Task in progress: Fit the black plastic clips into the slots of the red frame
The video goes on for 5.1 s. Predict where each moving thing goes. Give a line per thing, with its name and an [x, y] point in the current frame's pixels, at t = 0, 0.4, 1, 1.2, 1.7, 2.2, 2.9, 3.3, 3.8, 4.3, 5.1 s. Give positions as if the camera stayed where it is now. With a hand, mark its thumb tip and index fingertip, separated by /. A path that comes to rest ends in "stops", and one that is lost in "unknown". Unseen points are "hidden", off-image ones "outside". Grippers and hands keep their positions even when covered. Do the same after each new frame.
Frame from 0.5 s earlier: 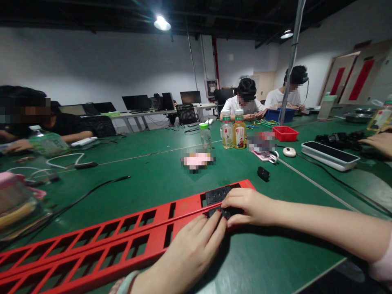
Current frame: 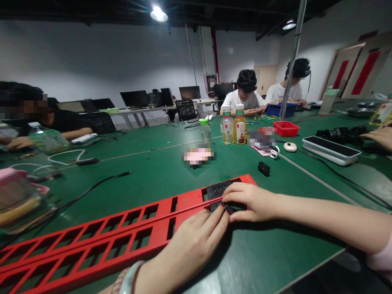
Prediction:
black plastic clip: [263, 167] [263, 167] [263, 167] [263, 167] [263, 167] hidden hidden [252, 164] [237, 204] [234, 204] [234, 205]
right hand: [232, 227]/[222, 208] [233, 226]/[223, 210] [234, 226]/[223, 210] [234, 225]/[223, 211] [236, 225]/[224, 211] [250, 173]/[243, 166] [266, 178]/[254, 169] [254, 172]/[248, 157] [240, 224]/[231, 198] [236, 221]/[227, 197] [236, 225]/[230, 203]

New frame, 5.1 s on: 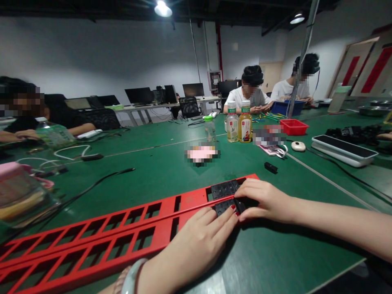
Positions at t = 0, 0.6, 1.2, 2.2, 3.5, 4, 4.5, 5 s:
black plastic clip: [271, 167] [271, 167] [271, 167] hidden hidden [250, 195] [246, 200] [245, 200]
right hand: [242, 226]/[235, 202] [241, 222]/[235, 203] [242, 223]/[236, 208] [248, 188]/[242, 183] [259, 165]/[261, 162] [249, 215]/[239, 192] [248, 223]/[240, 196] [247, 222]/[239, 198]

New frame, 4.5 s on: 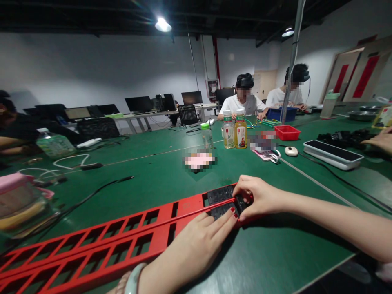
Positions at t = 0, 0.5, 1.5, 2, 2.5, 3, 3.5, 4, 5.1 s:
bunch of black plastic clips: [220, 194] [220, 194] [220, 194] [220, 194] [220, 194] [219, 192] [223, 192] hidden [263, 170]
bunch of black plastic clips: hidden hidden hidden hidden hidden [220, 234] [220, 234] [220, 234] [227, 223]
left hand: [221, 236]/[237, 219] [222, 237]/[237, 220] [222, 237]/[238, 220] [222, 237]/[239, 220] [221, 237]/[238, 220] [219, 234]/[227, 215] [219, 233]/[208, 201] [218, 232]/[209, 201] [217, 230]/[209, 198]
right hand: [242, 227]/[235, 201] [241, 226]/[234, 203] [240, 226]/[240, 209] [240, 226]/[241, 212] [238, 223]/[238, 212] [215, 199]/[218, 189] [209, 197]/[216, 185] [247, 168]/[253, 166] [213, 221]/[211, 204]

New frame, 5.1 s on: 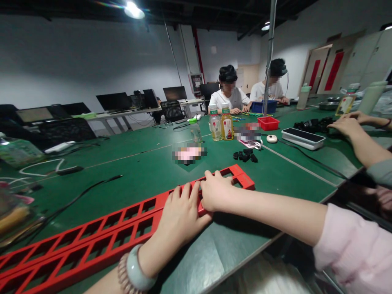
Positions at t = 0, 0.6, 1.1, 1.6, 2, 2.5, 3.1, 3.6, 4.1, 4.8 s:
bunch of black plastic clips: [216, 196] [246, 162] hidden hidden hidden hidden hidden hidden hidden hidden
black plastic clip: hidden hidden hidden hidden hidden [224, 159] [213, 169] [207, 180] [204, 186] [203, 185]
left hand: [210, 211]/[201, 186] [211, 211]/[201, 186] [211, 211]/[200, 187] [212, 210]/[201, 188] [213, 212]/[201, 188] [212, 212]/[201, 192] [214, 212]/[203, 195] stops
right hand: [206, 204]/[203, 191] [243, 164]/[244, 162] [243, 154]/[241, 150] [235, 161]/[233, 156] [237, 157]/[234, 153] [225, 165]/[220, 154] [215, 176]/[209, 168] [208, 187]/[200, 177] [207, 190]/[198, 183] [208, 190]/[200, 185]

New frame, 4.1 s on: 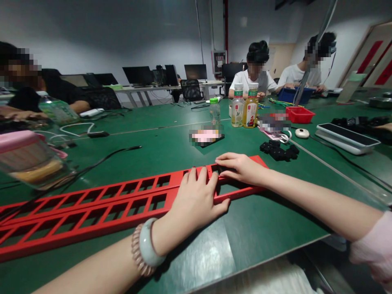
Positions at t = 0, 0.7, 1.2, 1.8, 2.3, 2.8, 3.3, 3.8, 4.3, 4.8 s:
black plastic clip: hidden hidden hidden hidden hidden hidden [265, 142] [236, 147] [228, 162] [229, 164]
right hand: [221, 174]/[213, 165] [222, 174]/[214, 167] [222, 173]/[214, 168] [222, 177]/[216, 169] [228, 166]/[220, 152] [260, 143]/[263, 137] [260, 145]/[262, 140] [239, 155]/[232, 140] [231, 169]/[222, 157] [231, 172]/[221, 160]

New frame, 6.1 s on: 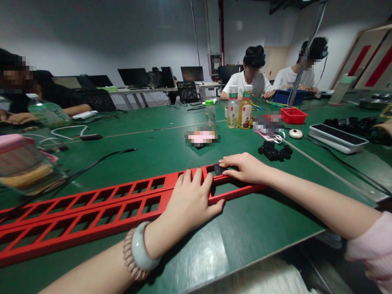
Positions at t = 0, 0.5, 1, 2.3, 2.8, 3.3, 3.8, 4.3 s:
black plastic clip: hidden hidden hidden [245, 144] [229, 163] stops
left hand: [222, 200]/[211, 180] [222, 200]/[211, 179] [221, 199]/[211, 179] [221, 200]/[223, 176] [221, 201]/[228, 181] stops
right hand: [225, 174]/[219, 169] [226, 174]/[218, 170] [230, 165]/[224, 157] [242, 152]/[241, 139] [231, 171]/[223, 157] [229, 174]/[223, 160] [228, 173]/[221, 161] [228, 173]/[221, 163]

